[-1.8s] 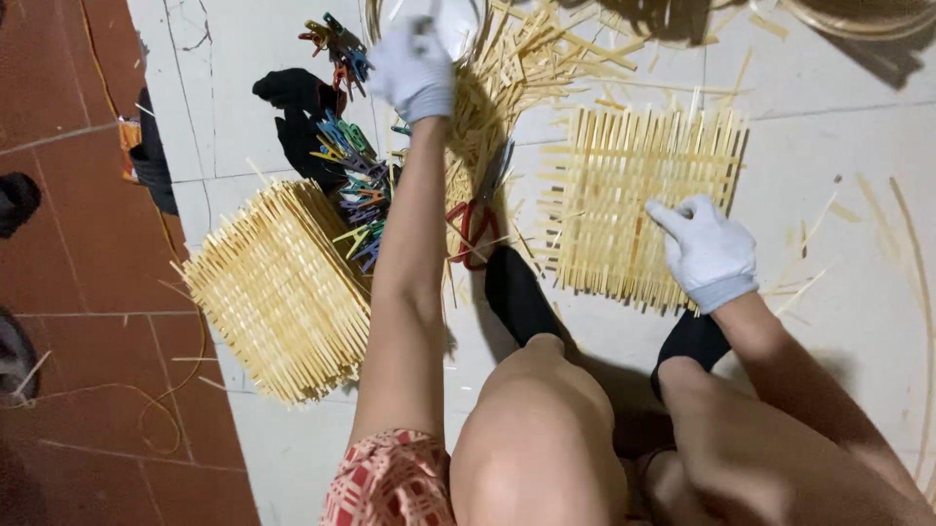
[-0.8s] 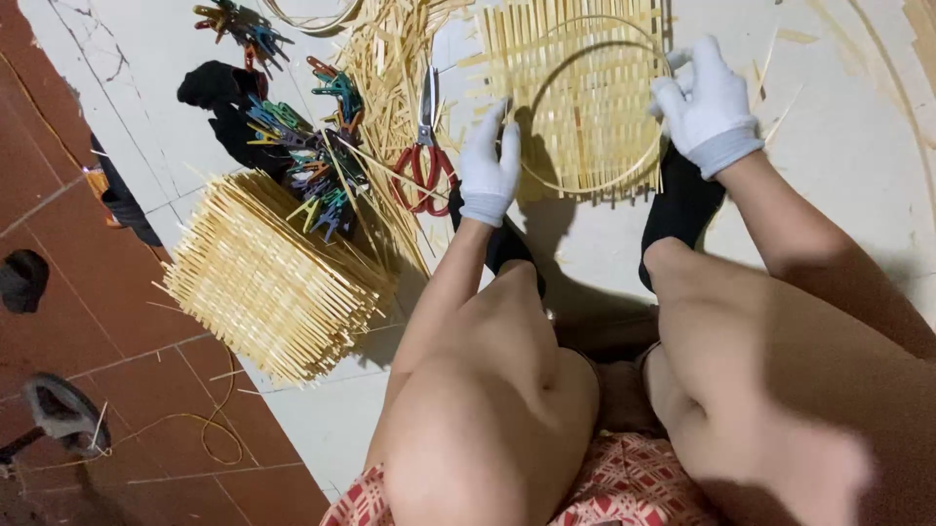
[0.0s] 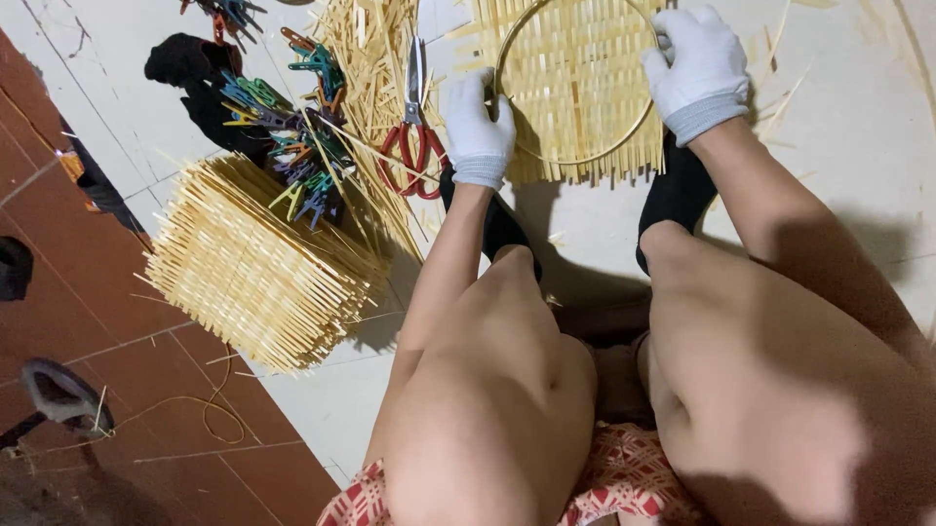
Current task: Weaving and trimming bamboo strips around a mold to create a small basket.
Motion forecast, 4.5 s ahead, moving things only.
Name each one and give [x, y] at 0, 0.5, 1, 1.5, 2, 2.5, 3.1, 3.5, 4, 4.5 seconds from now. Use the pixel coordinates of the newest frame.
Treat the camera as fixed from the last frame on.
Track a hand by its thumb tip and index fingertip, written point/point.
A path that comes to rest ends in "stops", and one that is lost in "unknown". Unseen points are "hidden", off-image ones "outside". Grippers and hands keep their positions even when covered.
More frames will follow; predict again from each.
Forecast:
thin bamboo hoop: [576, 79] [578, 79] [589, 94] [596, 122] [598, 114] [608, 130] [588, 123] [581, 107] [584, 100] [588, 103]
woven bamboo mat: [573, 76] [573, 76] [573, 76] [573, 76] [573, 76] [606, 120] [586, 120] [582, 109] [584, 104] [589, 107]
left hand: [499, 96]/[488, 72] [501, 94]/[491, 62] [507, 99]/[500, 60] [521, 137]/[517, 87] [518, 139]/[515, 97] [540, 85]/[571, 50] [565, 59]/[588, 33] [559, 55]/[564, 36] [560, 56]/[567, 27] [561, 53]/[572, 29]
right hand: [654, 55]/[660, 27] [652, 60]/[659, 32] [670, 68]/[679, 50] [676, 107]/[678, 71] [671, 96]/[673, 64] [645, 67]/[640, 50] [595, 37]/[610, 30] [592, 36]/[601, 41] [597, 26]/[607, 30] [609, 26]/[614, 19]

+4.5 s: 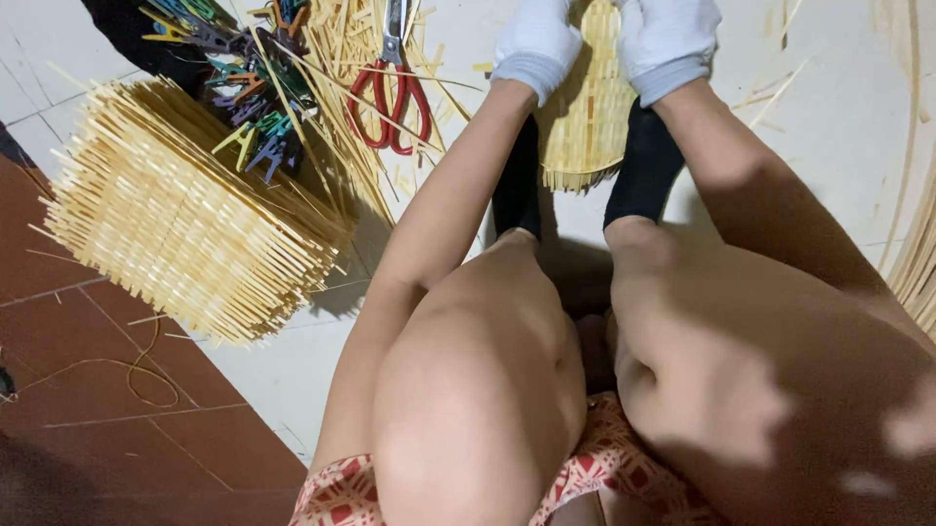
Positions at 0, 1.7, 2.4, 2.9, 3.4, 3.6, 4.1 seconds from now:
thin bamboo hoop: [588, 83] [586, 111] [623, 125] [635, 118] [599, 122] [586, 111] [584, 118]
woven bamboo mat: [588, 88] [586, 113] [624, 120] [620, 121] [596, 111] [583, 111] [580, 118]
left hand: [565, 24]/outside [521, 65]/[523, 49] [596, 204]/[598, 213] [565, 153]/[552, 164] [567, 46]/[570, 54] [561, 41]/[569, 41] [543, 72]/[539, 62]
right hand: outside [539, 29]/[571, 37] [503, 128]/[543, 121] [578, 24]/[603, 46] [639, 61]/[644, 24] [581, 26]/[596, 30] [581, 26]/[596, 32]

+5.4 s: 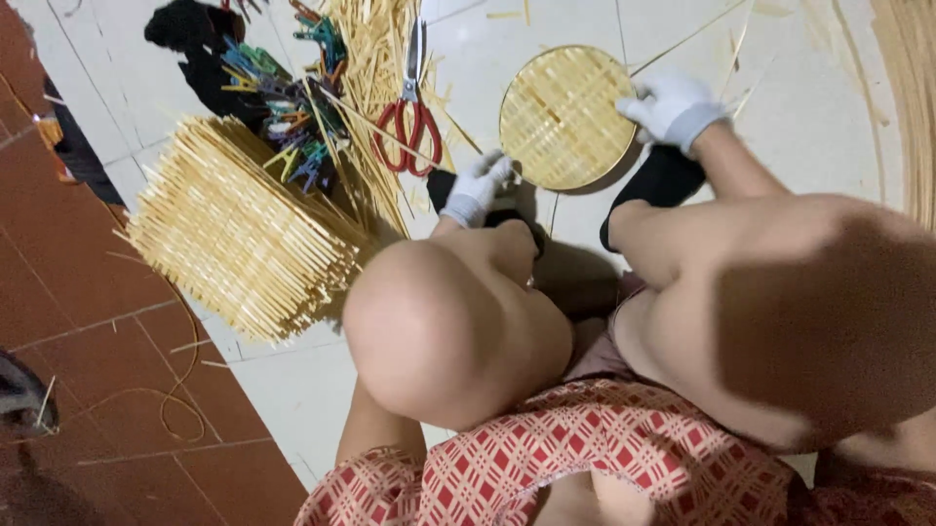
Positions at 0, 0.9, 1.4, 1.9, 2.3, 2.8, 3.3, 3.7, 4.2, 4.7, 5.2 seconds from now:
thin bamboo hoop: [569, 117] [545, 78] [550, 63] [569, 72] [597, 65] [596, 36] [600, 32] [611, 15] [576, 24] stops
woven bamboo mat: [569, 117] [542, 68] [547, 54] [566, 66] [597, 66] [597, 36] [600, 32] [612, 16] [576, 22] stops
round wooden mold with block handle: hidden hidden [536, 41] [552, 51] [595, 66] [588, 33] [592, 32] [605, 15] [576, 18] stops
left hand: [500, 159]/[493, 149] [490, 128]/[486, 105] [516, 81]/[512, 56] [536, 97]/[534, 74] [500, 163]/[493, 147] [513, 179]/[509, 179] [505, 173]/[505, 171] [505, 168]/[504, 169] [571, 104]/[581, 119] [416, 240]/[389, 232] [405, 194]/[404, 192]
right hand: [620, 98]/[634, 98] [613, 47]/[604, 16] [589, 34]/[584, 17] [614, 32]/[608, 22] [628, 16]/outside [546, 57]/outside [553, 66]/outside [553, 48]/outside [650, 59]/[658, 24] [841, 119]/[842, 88] [702, 139]/[710, 105]

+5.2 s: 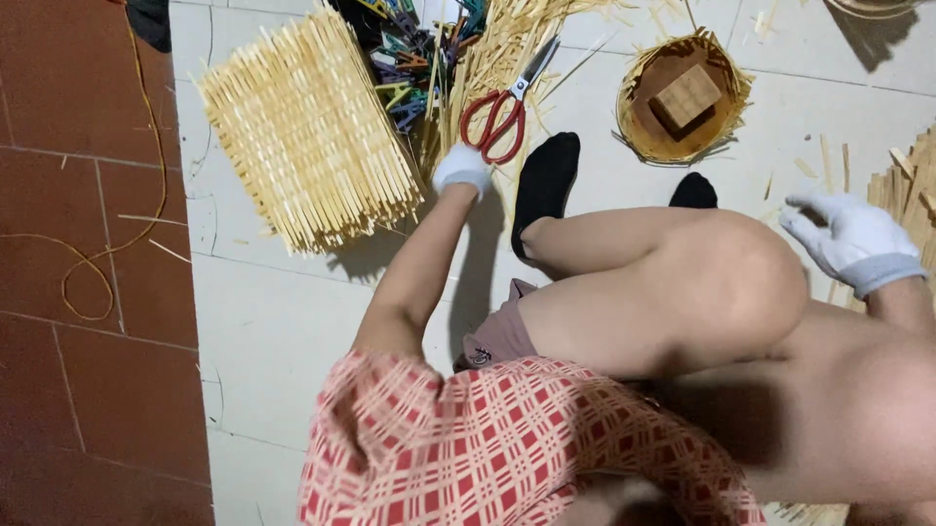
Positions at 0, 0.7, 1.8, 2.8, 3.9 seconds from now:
thin bamboo hoop: [682, 101] [693, 114] [694, 124] stops
woven bamboo mat: [682, 99] [692, 113] [687, 119] [693, 115] [701, 112]
red-handled scissors: [512, 98] [517, 138] [628, 146] [623, 150] [608, 150]
left hand: [485, 158]/[479, 157] [521, 167]/[509, 167] [615, 135]/[612, 125] [609, 147]/[602, 145] [587, 150]/[583, 143]
right hand: [784, 220]/[790, 201] [719, 164]/[706, 149] [726, 114]/[715, 84] [701, 120]/[730, 66] [698, 117]/[740, 58]

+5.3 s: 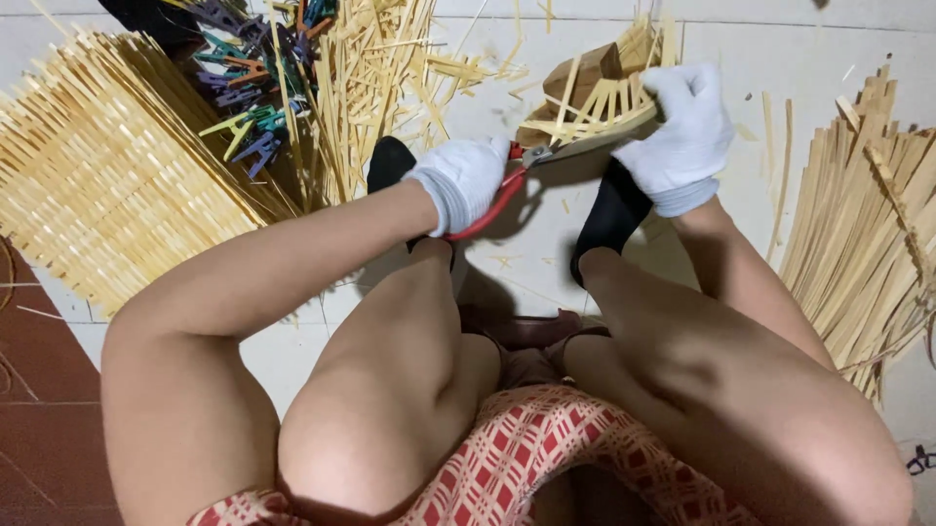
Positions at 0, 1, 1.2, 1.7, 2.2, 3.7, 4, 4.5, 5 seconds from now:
thin bamboo hoop: [600, 120] [596, 120] [587, 119] [593, 124] [584, 122] [590, 116] [590, 112] [609, 92] [658, 115]
woven bamboo mat: [603, 108] [599, 108] [590, 113] [596, 116] [587, 119] [600, 125] hidden hidden hidden
round wooden mold with block handle: [586, 91] [582, 94] [574, 96] [579, 92] [573, 99] [581, 98] [579, 96] [600, 82] [650, 97]
red-handled scissors: [526, 158] [503, 182] [496, 176] [521, 166] [515, 166] [506, 167] [489, 158] [459, 129] [420, 114]
left hand: [492, 179]/[487, 163] [472, 192]/[469, 177] [469, 188]/[467, 171] [484, 186]/[481, 169] [482, 183]/[481, 160] [477, 180]/[471, 169] [458, 185]/[450, 167] [455, 153]/[438, 155] [405, 140]/[394, 130]
right hand: [602, 126]/[642, 83] [583, 150]/[660, 60] [592, 153]/[635, 70] [592, 138]/[623, 81] [594, 141]/[630, 96] [583, 146]/[636, 92] [588, 147]/[634, 91] [598, 139]/[654, 85] [749, 104]/[732, 81]

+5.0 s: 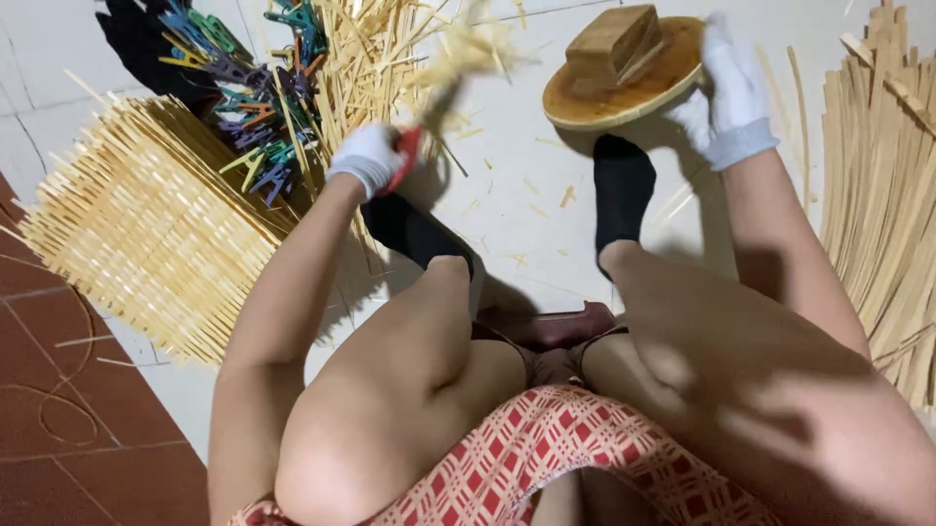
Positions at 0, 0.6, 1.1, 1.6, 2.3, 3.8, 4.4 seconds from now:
thin bamboo hoop: [626, 75] [570, 95] [553, 128] [552, 136] [546, 134] [552, 132] [542, 138]
round wooden mold with block handle: [622, 63] [562, 101] [547, 138] [546, 147] [552, 131] outside outside
red-handled scissors: [418, 131] [384, 76] stops
left hand: [406, 155]/[397, 149] [515, 42]/[522, 30] [537, 70]/[531, 87] [541, 68]/[533, 98] [550, 151]/[586, 133] [495, 118]/[488, 114] [516, 88]/[524, 73]
right hand: [707, 38]/[690, 24] [620, 118]/[608, 59] [588, 75]/[583, 85] [587, 79]/[580, 95] [582, 78]/[578, 78] [600, 100]/[597, 91] [596, 98]/[606, 97]

